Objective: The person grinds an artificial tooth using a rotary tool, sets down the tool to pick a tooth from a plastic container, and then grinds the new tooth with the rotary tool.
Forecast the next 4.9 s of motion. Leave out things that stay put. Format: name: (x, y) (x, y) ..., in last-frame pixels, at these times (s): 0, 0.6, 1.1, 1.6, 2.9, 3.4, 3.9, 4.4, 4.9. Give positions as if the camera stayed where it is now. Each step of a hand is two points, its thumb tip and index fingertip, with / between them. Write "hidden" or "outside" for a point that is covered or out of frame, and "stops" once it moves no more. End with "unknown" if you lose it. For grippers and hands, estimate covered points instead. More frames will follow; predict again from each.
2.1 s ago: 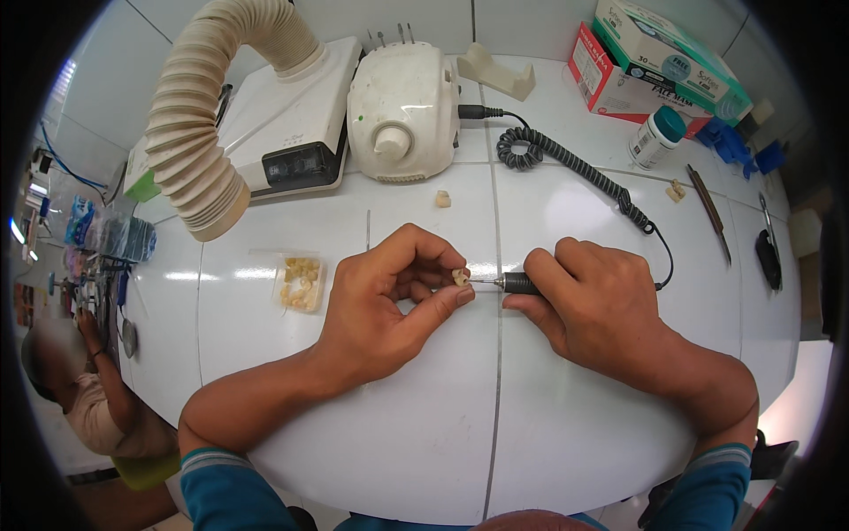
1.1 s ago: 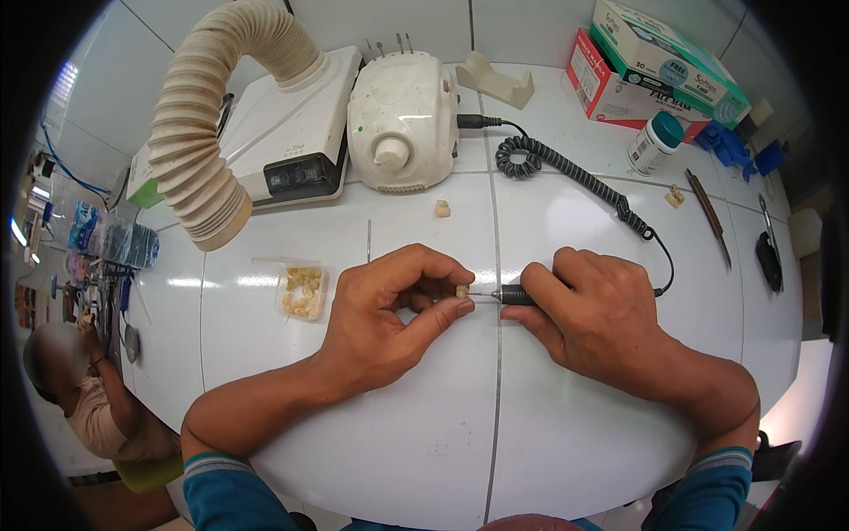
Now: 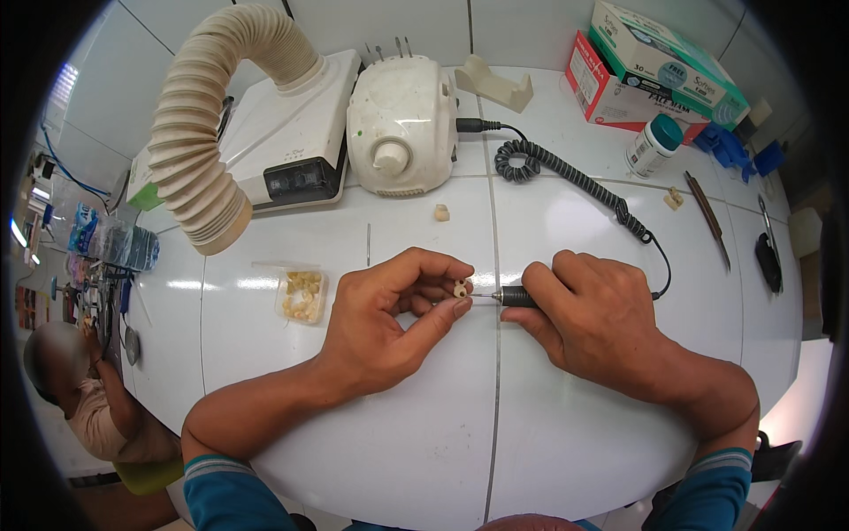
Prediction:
left hand: (456, 307)/(461, 272) (457, 307)/(465, 276) (460, 307)/(465, 276) (460, 310)/(465, 278) (459, 311)/(457, 285) (464, 312)/(452, 292) stops

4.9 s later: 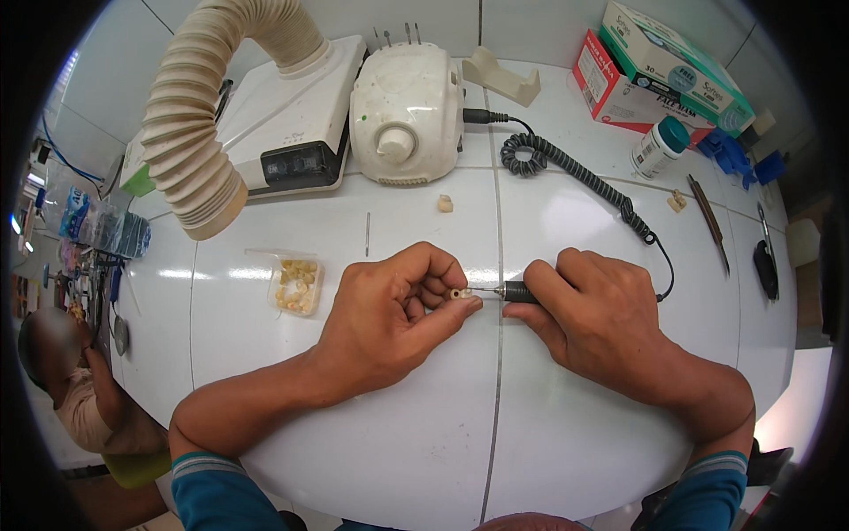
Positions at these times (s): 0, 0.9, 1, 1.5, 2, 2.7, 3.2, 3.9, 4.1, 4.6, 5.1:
black corded rotary handpiece: (521, 292) (520, 295) (521, 294) (522, 291) (524, 289) (544, 263) (569, 280) (517, 273) (518, 282) (539, 260) (529, 275)
small ivory artificial tooth: (460, 293) (461, 295) (461, 295) (461, 290) (486, 285) hidden hidden hidden hidden (452, 272) (451, 276)
right hand: (512, 316)/(547, 297) (512, 319)/(545, 298) (512, 320)/(546, 299) (512, 316)/(547, 297) (513, 314)/(549, 294) (541, 279)/(557, 262) (555, 314)/(558, 282) (493, 298)/(499, 269) (494, 299)/(500, 273) (500, 280)/(553, 271) (496, 296)/(544, 279)

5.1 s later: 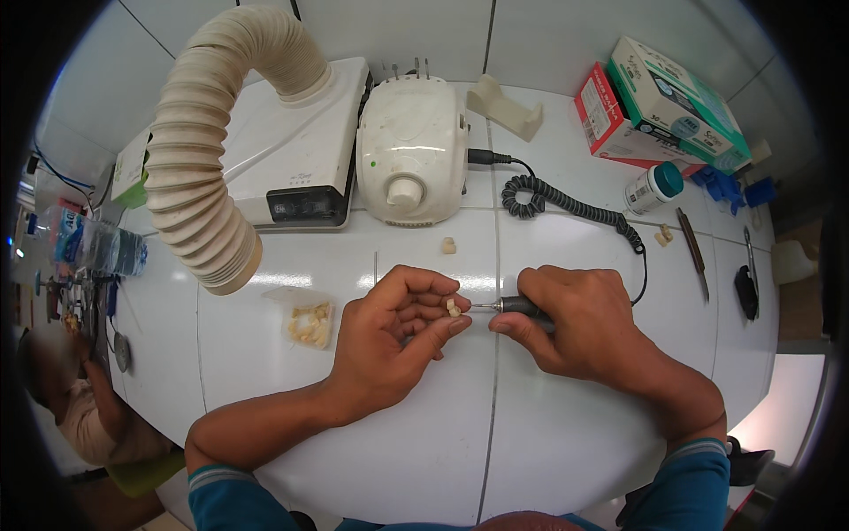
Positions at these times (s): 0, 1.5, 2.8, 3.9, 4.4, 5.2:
black corded rotary handpiece: (523, 307) (510, 314) (507, 315) stops
left hand: (451, 322)/(451, 289) (455, 330)/(462, 298) (455, 327)/(456, 299) (452, 332)/(457, 309) stops

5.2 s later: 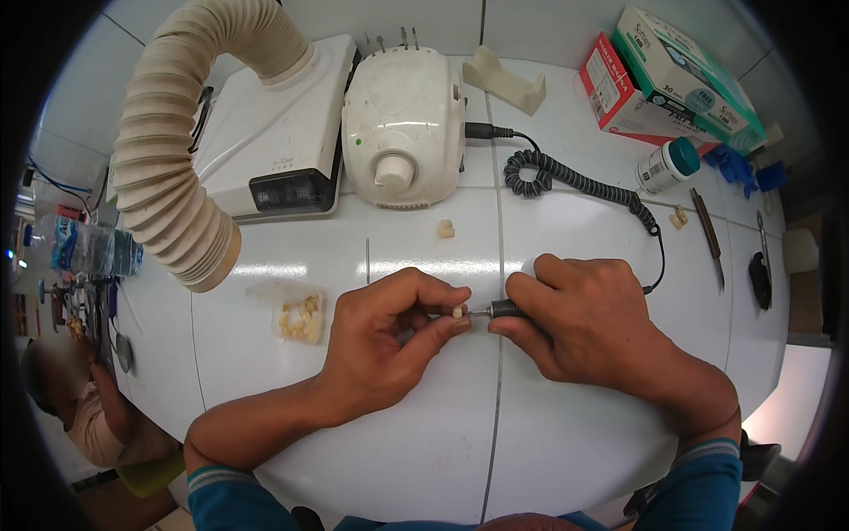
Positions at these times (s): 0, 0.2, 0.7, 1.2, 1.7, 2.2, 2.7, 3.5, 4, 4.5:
small ivory artificial tooth: (459, 312) (456, 308) (454, 309) (449, 300) (448, 299) (450, 300) (453, 300) (461, 307) stops
left hand: (450, 324)/(458, 300) (449, 322)/(458, 300) (446, 323)/(453, 301) (449, 314)/(450, 288) (453, 318)/(457, 282) (452, 316)/(450, 278) (454, 317)/(453, 286) (457, 326)/(456, 297) stops

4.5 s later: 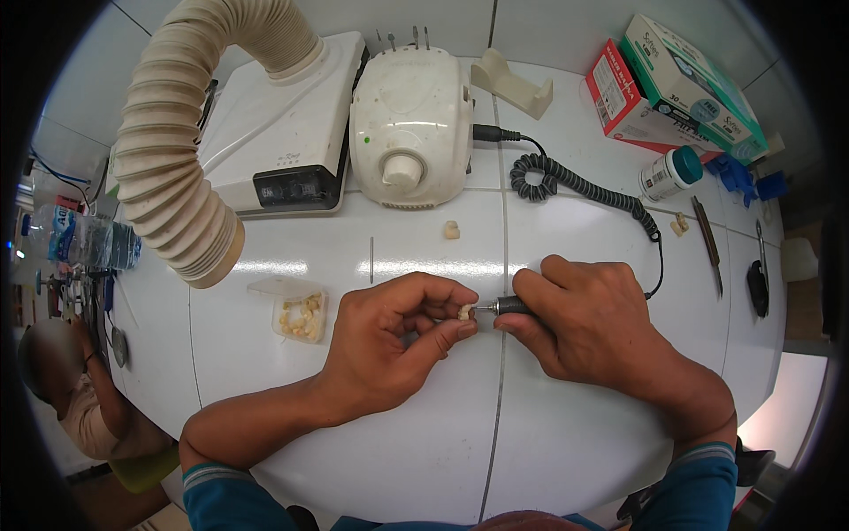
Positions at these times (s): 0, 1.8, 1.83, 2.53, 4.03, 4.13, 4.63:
small ivory artificial tooth: (466, 312) (459, 304) (459, 304) (454, 297) (459, 304) stops
left hand: (462, 327)/(465, 299) (458, 319)/(458, 292) (459, 319)/(459, 293) (456, 310)/(453, 284) (456, 315)/(457, 289) stops

